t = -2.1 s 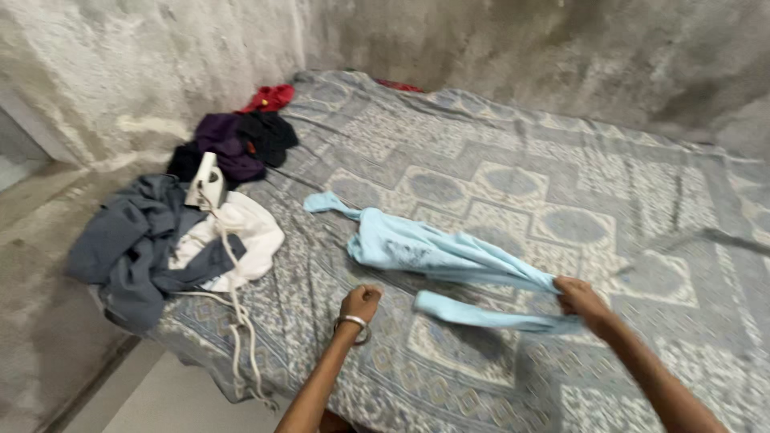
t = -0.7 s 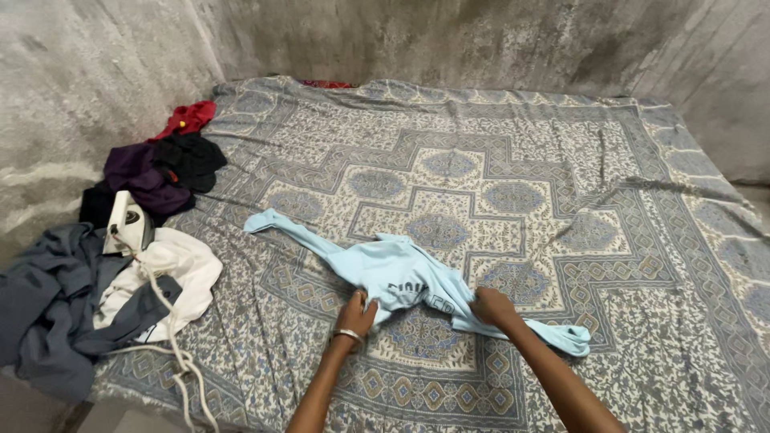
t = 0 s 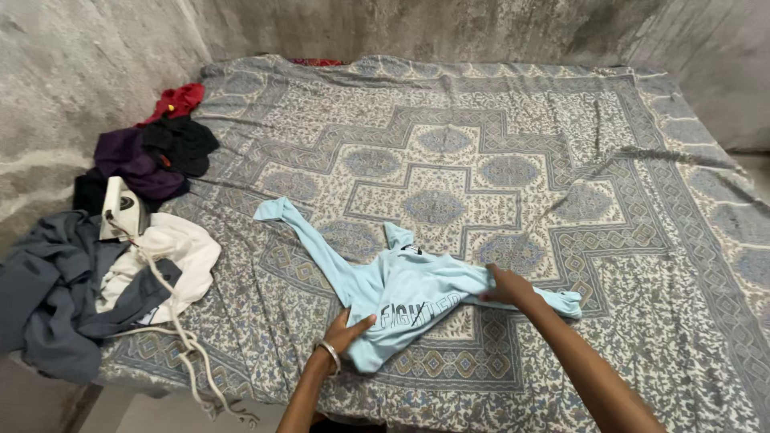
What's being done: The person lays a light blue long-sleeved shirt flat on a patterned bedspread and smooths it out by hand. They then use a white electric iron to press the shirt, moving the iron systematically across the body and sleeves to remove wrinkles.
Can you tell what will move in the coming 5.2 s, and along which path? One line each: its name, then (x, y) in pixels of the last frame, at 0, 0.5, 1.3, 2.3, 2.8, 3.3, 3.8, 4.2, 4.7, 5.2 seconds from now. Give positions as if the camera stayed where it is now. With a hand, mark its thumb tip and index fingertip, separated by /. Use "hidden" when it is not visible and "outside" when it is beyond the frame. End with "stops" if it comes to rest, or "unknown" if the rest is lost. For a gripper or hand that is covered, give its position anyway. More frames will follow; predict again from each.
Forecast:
light blue long-sleeved shirt: (407, 295) (404, 300) (429, 317) (443, 299) (430, 192) (427, 210) (421, 209) (422, 207) (432, 202) (439, 215)
left hand: (372, 321)/(362, 315) (360, 296)/(352, 279) (424, 308)/(416, 302) (390, 268)/(383, 266) (415, 175)/(391, 154) (415, 272)/(402, 254) (417, 275)/(407, 265) (418, 284)/(411, 269) (413, 275)/(408, 266) (400, 282)/(392, 275)
right hand: (482, 299)/(490, 270) (483, 287)/(485, 267) (467, 313)/(468, 303) (522, 254)/(521, 255) (471, 161)/(489, 143) (431, 265)/(448, 251) (537, 277)/(544, 271) (493, 268)/(499, 271) (434, 257)/(447, 254) (521, 259)/(516, 256)

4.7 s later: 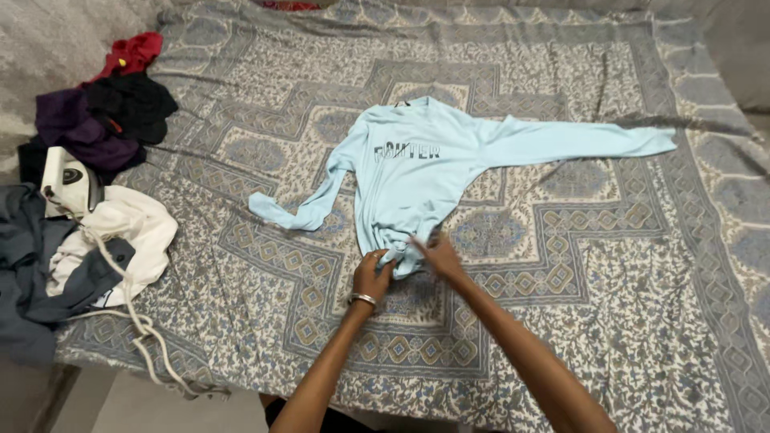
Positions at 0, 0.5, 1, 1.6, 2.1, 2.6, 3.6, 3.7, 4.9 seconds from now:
light blue long-sleeved shirt: (411, 180) (419, 196) (414, 216) (423, 215) (423, 243) (422, 261) (430, 264) (426, 263) (401, 232)
left hand: (391, 263)/(386, 253) (374, 275)/(367, 267) (356, 325)/(348, 319) (348, 320)/(349, 309) (322, 362)/(328, 351) (325, 391)/(333, 380) (419, 345)/(395, 308) (415, 342)/(385, 307) (263, 222)/(257, 212)
right hand: (415, 242)/(429, 237) (510, 240)/(505, 236) (492, 275)/(501, 286) (482, 300)/(494, 288) (528, 347)/(525, 334) (545, 385)/(527, 368) (442, 340)/(456, 310) (449, 339)/(467, 310) (310, 231)/(313, 211)

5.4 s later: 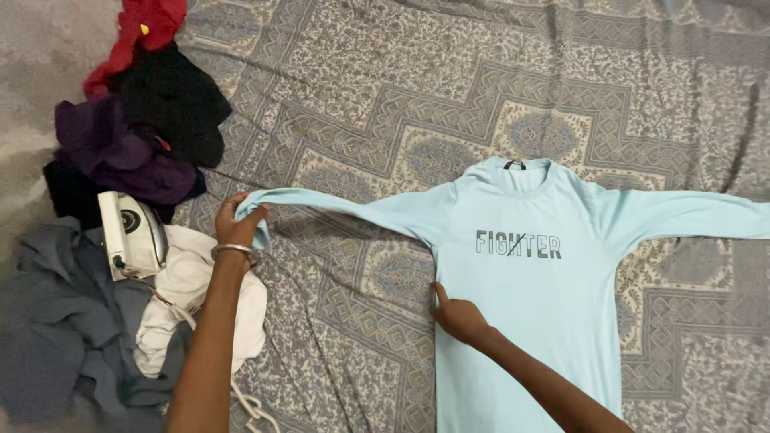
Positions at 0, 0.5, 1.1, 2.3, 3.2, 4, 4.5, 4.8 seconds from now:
light blue long-sleeved shirt: (525, 307) (534, 308) (533, 295) (535, 299) (526, 290) (513, 300) (524, 304) (512, 295)
left hand: (265, 209)/(254, 199) (257, 253)/(253, 239) (258, 257)/(244, 265) (220, 283)/(211, 271) (234, 244)/(201, 247) (204, 259)/(197, 261) (225, 252)/(214, 246) (337, 216)/(333, 211)
right hand: (434, 314)/(436, 286) (437, 233)/(434, 210) (418, 212)/(420, 213) (507, 162)/(508, 165) (416, 257)/(415, 232) (436, 190)/(437, 189) (444, 218)/(453, 189) (537, 238)/(553, 215)

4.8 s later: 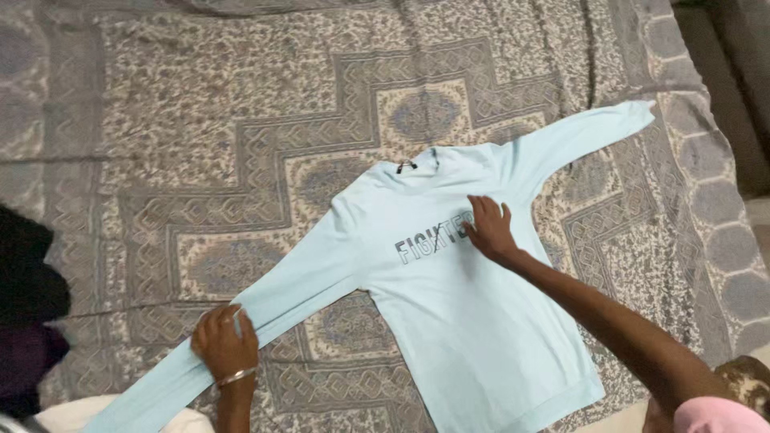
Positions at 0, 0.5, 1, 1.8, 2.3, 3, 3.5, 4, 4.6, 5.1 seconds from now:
light blue long-sleeved shirt: (463, 295) (464, 285) (446, 274) (454, 246) (465, 247) (439, 248) (446, 253) (444, 252) (439, 258) (452, 256)
left hand: (243, 311)/(235, 305) (345, 180)/(333, 183) (307, 170)/(294, 171) (203, 269)/(195, 266) (184, 387)/(165, 403) (125, 390)/(115, 388) (175, 401)/(148, 397) (148, 422)/(135, 411) (174, 403)/(120, 395) (185, 400)/(128, 390)
right hand: (465, 224)/(472, 196) (460, 147)/(464, 142) (453, 117)/(458, 112) (443, 134)/(464, 107) (330, 170)/(308, 160) (307, 158)/(308, 156) (314, 268)/(309, 252) (329, 263)/(316, 256) (293, 276)/(276, 242) (301, 279)/(280, 236)

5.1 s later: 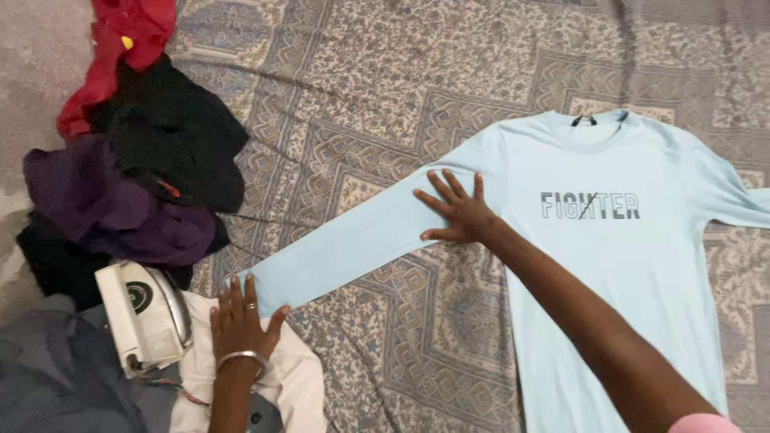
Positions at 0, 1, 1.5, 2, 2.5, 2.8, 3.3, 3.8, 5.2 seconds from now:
light blue long-sleeved shirt: (608, 271) (632, 266) (675, 252) (694, 250) (737, 222) (724, 221) (720, 215) (718, 236) (646, 233)
left hand: (285, 313)/(247, 282) (759, 285)/(746, 255) (758, 211)/(752, 203) outside/(762, 180) outside outside outside outside/(769, 130) outside
right hand: (425, 244)/(418, 197) outside outside outside outside outside outside outside outside

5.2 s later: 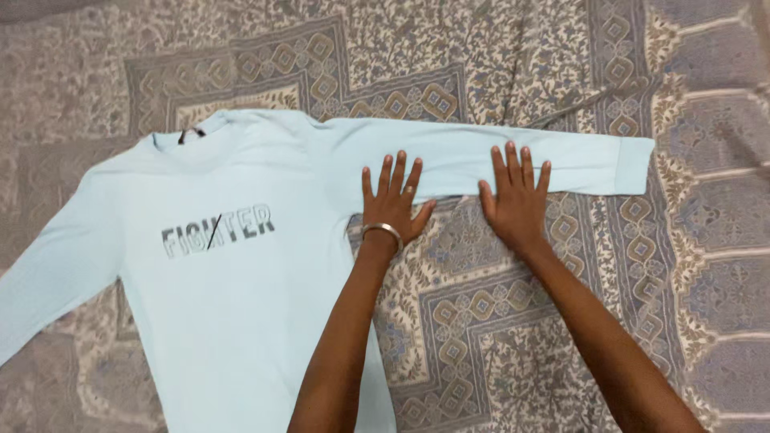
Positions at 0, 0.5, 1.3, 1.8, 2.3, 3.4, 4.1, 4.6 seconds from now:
light blue long-sleeved shirt: (241, 301) (235, 334) stops
left hand: (431, 203)/(417, 158) (240, 364)/(182, 339) (197, 416)/(151, 394) (198, 417)/(154, 392) (181, 407)/(132, 389) outside outside outside
right hand: (479, 183)/(494, 148) (483, 190)/(492, 151) (231, 347)/(234, 307) (212, 316)/(214, 283) (209, 340)/(208, 309) outside/(324, 410) outside outside

